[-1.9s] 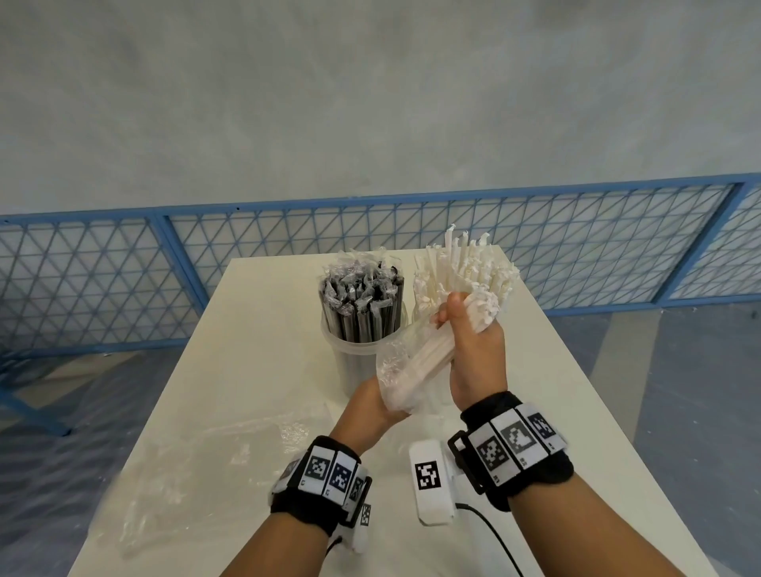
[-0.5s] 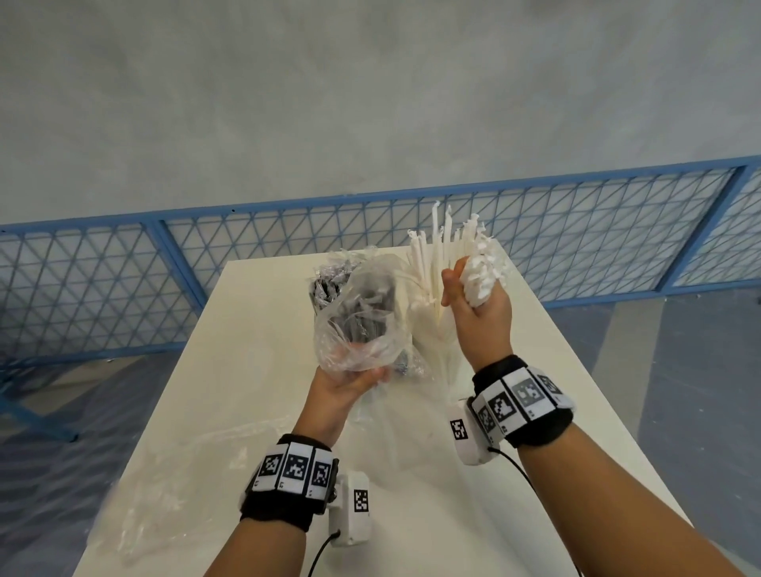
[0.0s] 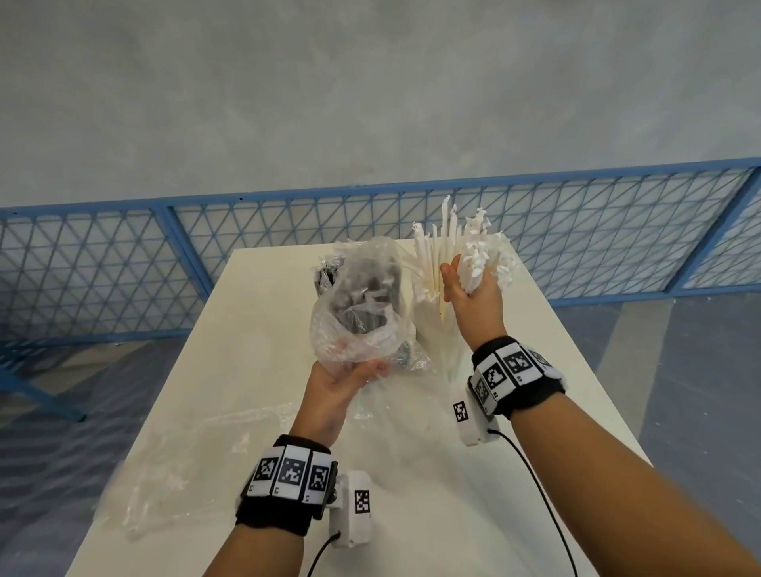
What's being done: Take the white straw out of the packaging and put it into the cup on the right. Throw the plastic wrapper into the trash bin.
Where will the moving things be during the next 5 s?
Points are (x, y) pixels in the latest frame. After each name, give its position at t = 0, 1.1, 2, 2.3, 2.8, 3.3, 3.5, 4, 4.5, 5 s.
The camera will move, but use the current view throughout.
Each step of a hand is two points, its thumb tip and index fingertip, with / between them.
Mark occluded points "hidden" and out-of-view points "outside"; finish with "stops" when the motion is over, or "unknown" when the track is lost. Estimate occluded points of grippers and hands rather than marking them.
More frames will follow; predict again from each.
clear plastic straw wrapper: (360, 312) (284, 417) (249, 472) (257, 471) (251, 472) (241, 467) (240, 465) (265, 474) (204, 468) (204, 468)
clear cup of white straws: (438, 303) (438, 303) (438, 303) (438, 303) (438, 303) (438, 303) (438, 303) (438, 303) (438, 303) (453, 309)
left hand: (377, 361)/(384, 359) (228, 401)/(211, 398) (206, 429)/(199, 440) (199, 405)/(198, 419) (170, 424)/(163, 432) (281, 518)/(254, 443) (284, 522)/(261, 441) (255, 558)/(256, 443) (442, 370)/(410, 302) (477, 323)/(415, 261)
right hand: (443, 265)/(446, 266) (355, 406)/(355, 413) (292, 494)/(285, 443) (299, 499)/(293, 454) (306, 499)/(301, 453) (279, 519)/(275, 454) (254, 548)/(264, 477) (322, 533)/(326, 444) (441, 346)/(466, 348) (456, 307)/(496, 247)

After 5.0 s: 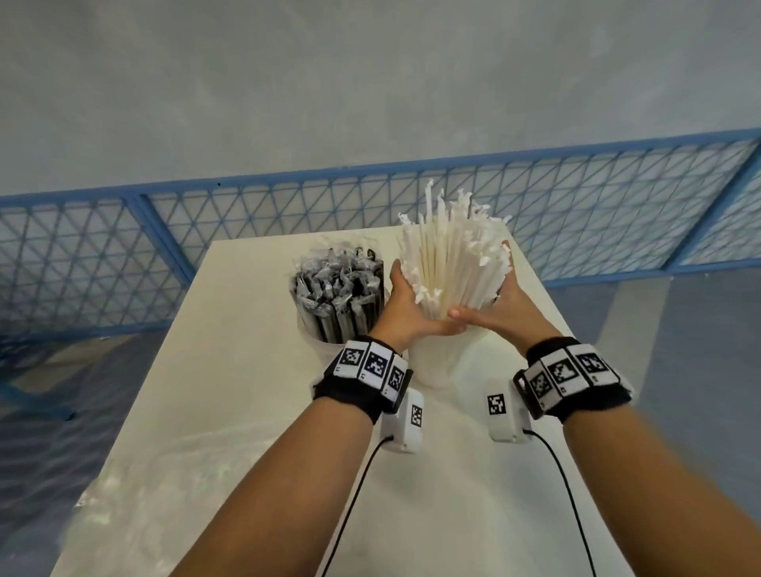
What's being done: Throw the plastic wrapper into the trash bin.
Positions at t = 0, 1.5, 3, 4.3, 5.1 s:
clear plastic straw wrapper: (178, 494) (178, 494) (178, 494) (252, 428) (249, 414)
clear cup of white straws: (446, 315) (447, 339) (441, 335) stops
left hand: (472, 333)/(403, 260) (452, 347)/(422, 262) (433, 354)/(417, 296) (238, 438)/(136, 438) (182, 443)/(146, 434)
right hand: (448, 314)/(493, 243) (443, 322)/(479, 251) (451, 294)/(475, 264) (332, 440)/(316, 439) (302, 410)/(310, 351)

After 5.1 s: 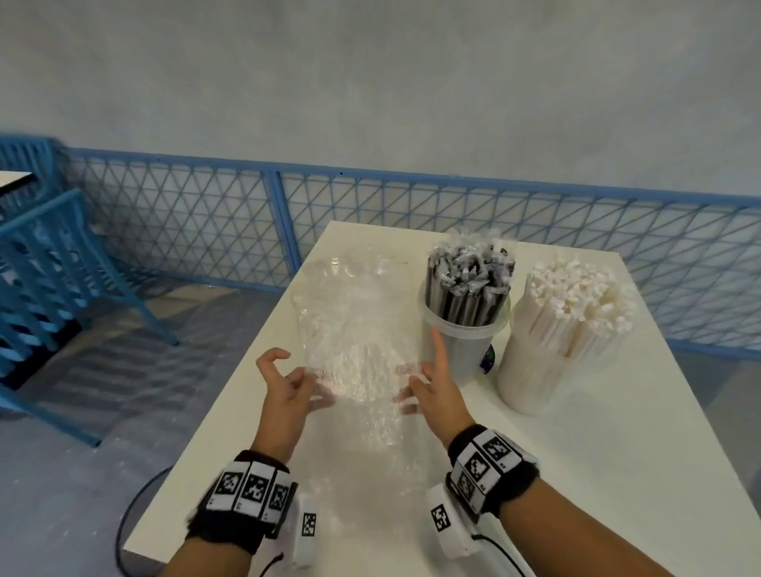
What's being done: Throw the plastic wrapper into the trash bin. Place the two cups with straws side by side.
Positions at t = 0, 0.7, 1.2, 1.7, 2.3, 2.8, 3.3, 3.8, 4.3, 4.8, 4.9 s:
clear plastic straw wrapper: (359, 369) (276, 344) (195, 334) hidden hidden hidden (149, 479) hidden hidden hidden hidden
left hand: (314, 372)/(294, 355) (250, 363)/(256, 320) (177, 354)/(177, 348) unknown
right hand: (411, 377)/(429, 327) (329, 364)/(324, 344) (316, 379)/(312, 343) unknown

